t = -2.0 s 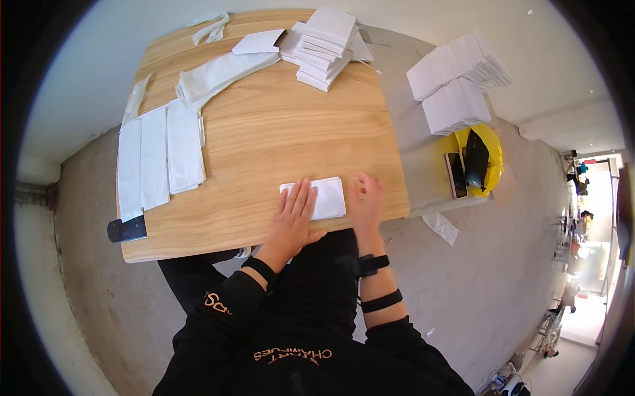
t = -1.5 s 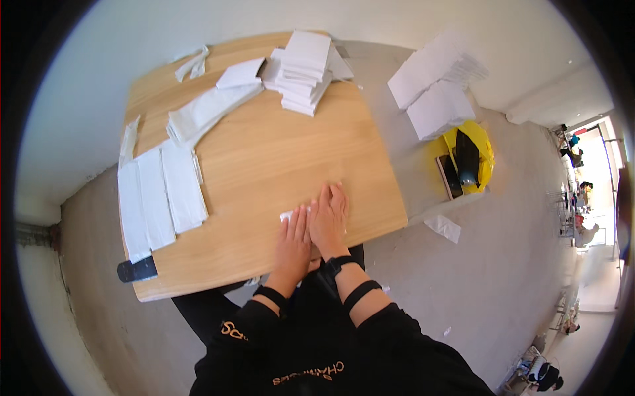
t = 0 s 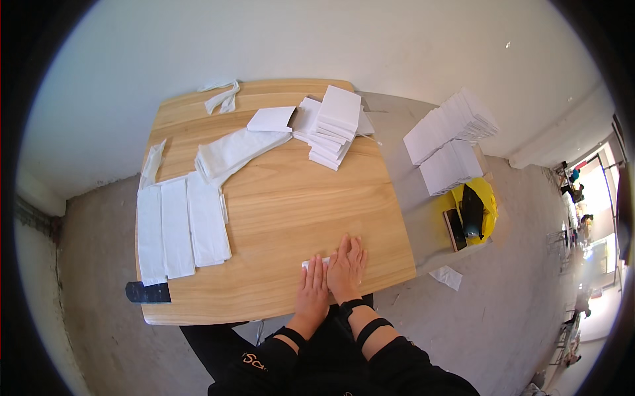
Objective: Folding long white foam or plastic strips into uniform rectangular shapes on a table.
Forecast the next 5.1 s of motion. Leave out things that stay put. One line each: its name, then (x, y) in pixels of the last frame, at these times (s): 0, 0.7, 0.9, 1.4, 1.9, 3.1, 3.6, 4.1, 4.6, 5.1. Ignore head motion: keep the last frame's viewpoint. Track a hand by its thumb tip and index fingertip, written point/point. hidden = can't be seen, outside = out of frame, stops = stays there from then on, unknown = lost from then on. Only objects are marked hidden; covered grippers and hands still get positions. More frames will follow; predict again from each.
folded white strip bundle: (324, 261) (324, 261) (324, 261) (324, 261) (324, 261) (336, 274) (340, 289) (334, 298) (343, 295) (332, 301)
small white cardboard box: (340, 106) (340, 106) (340, 106) (341, 105) (317, 160) (249, 285) (249, 285) (251, 277) (273, 297) (275, 300)
right hand: (335, 253)/(347, 236) (321, 141)/(358, 119) (322, 117)/(351, 98) (318, 121)/(351, 112) (313, 192)/(352, 164) (346, 275)/(357, 258) (346, 280)/(357, 262) (345, 298)/(337, 286) (353, 295)/(345, 285) (340, 301)/(333, 292)

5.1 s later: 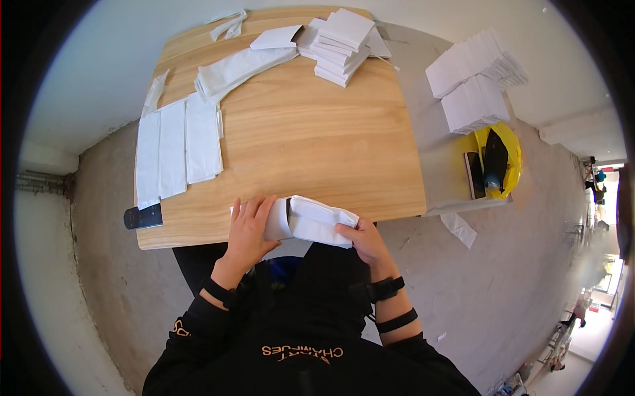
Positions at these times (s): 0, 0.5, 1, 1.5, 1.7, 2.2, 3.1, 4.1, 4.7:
folded white strip bundle: (321, 222) (322, 221) (320, 219) (318, 218) (318, 217) (316, 218) (308, 211) hidden hidden
small white cardboard box: (266, 220) (266, 220) (266, 218) (261, 215) (262, 214) (273, 217) (272, 218) (277, 204) (292, 193)
left hand: (276, 243)/(273, 198) (276, 242)/(280, 199) (274, 240)/(284, 197) (276, 232)/(298, 202) (278, 234)/(295, 194) (281, 235)/(284, 193) (283, 237)/(276, 193) (291, 222)/(266, 180) (262, 194)/(273, 179)
right hand: (336, 227)/(330, 216) (339, 221)/(334, 217) (335, 218)/(332, 209) (334, 218)/(331, 207) (335, 219)/(331, 207) (327, 218)/(323, 207) (313, 214)/(317, 217) (299, 200)/(304, 190) (316, 190)/(304, 179)

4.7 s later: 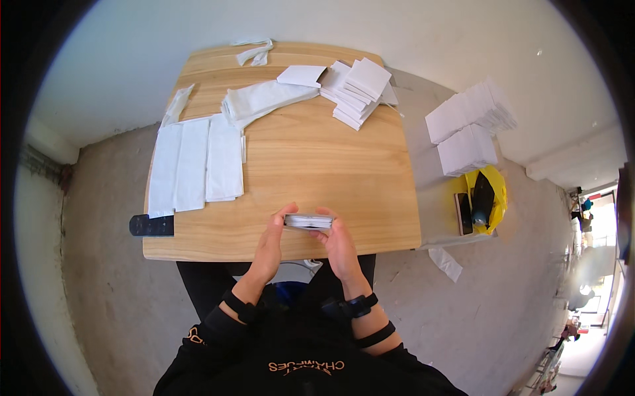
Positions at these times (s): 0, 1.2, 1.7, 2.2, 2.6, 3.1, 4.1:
left hand: (284, 220)/(292, 208) (293, 229)/(303, 222) (298, 235)/(300, 220) (299, 224)/(301, 215) (296, 221)/(301, 214) (292, 219)/(295, 210) (317, 245)/(283, 205)
right hand: (331, 221)/(320, 210) (324, 228)/(320, 215) (318, 232)/(319, 215) (318, 223)/(317, 216) (318, 220)/(316, 214) (321, 217)/(318, 209) (326, 217)/(324, 214)

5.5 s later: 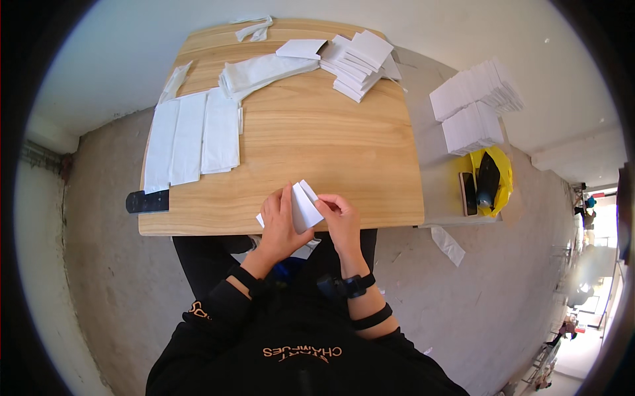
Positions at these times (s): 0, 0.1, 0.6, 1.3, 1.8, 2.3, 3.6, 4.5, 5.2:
left hand: (308, 228)/(288, 184) (309, 224)/(284, 180) (290, 201)/(274, 169) (272, 197)/(277, 189) (280, 204)/(288, 190) (282, 209)/(288, 189) (286, 223)/(305, 202) (294, 208)/(280, 180) (307, 220)/(268, 176)
right hand: (317, 202)/(319, 196) (316, 203)/(318, 193) (312, 202)/(307, 187) (311, 206)/(310, 197) (313, 211)/(315, 200) (316, 211)/(316, 202) (310, 215)/(313, 209) (315, 211)/(314, 198) (317, 213)/(311, 202)

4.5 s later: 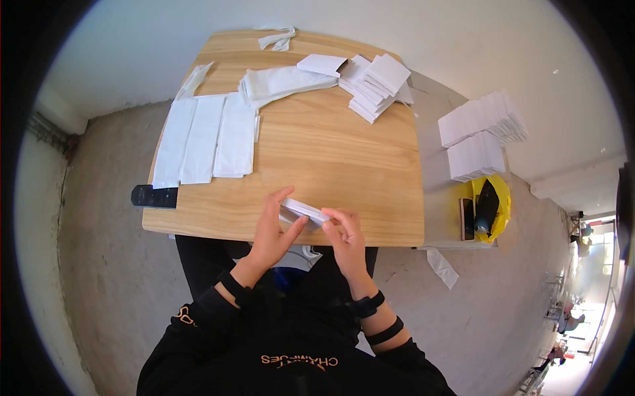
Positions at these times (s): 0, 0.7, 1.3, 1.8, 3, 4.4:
left hand: (304, 220)/(293, 192) (314, 233)/(282, 186) (306, 216)/(293, 207) (309, 224)/(307, 213) (302, 221)/(301, 212) (305, 213)/(312, 204)
right hand: (324, 225)/(324, 212) (326, 227)/(321, 216) (330, 210)/(323, 202) (322, 217)/(320, 204) (314, 217)/(312, 200) (301, 214)/(304, 197)

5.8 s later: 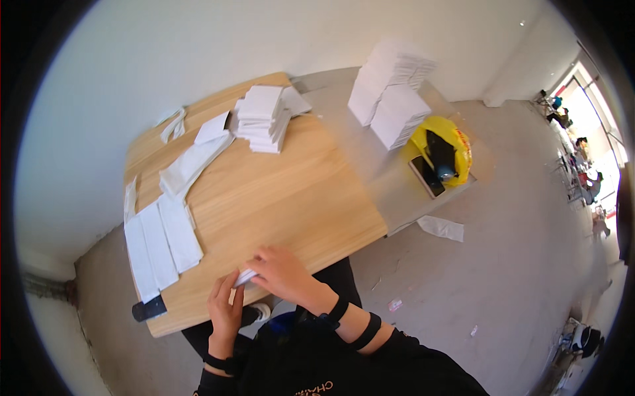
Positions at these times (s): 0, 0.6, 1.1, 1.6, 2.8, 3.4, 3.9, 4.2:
small white cardboard box: (246, 276) (440, 118) (417, 97) (393, 103) stops
long white strip: (180, 233) (180, 233) (180, 233) (180, 233) (180, 233) (180, 233) (212, 230) (251, 240)
left hand: (241, 287)/(234, 269) (253, 309)/(232, 279) (257, 314)/(233, 279) (261, 304)/(238, 277) (206, 272)/(177, 265) unknown
right hand: (255, 276)/(251, 262) (437, 139)/(435, 141) (422, 110)/(428, 112) (423, 137)/(422, 135) (221, 237)/(226, 231) (208, 225)/(214, 227) (251, 226)/(253, 227) (291, 237)/(293, 236)

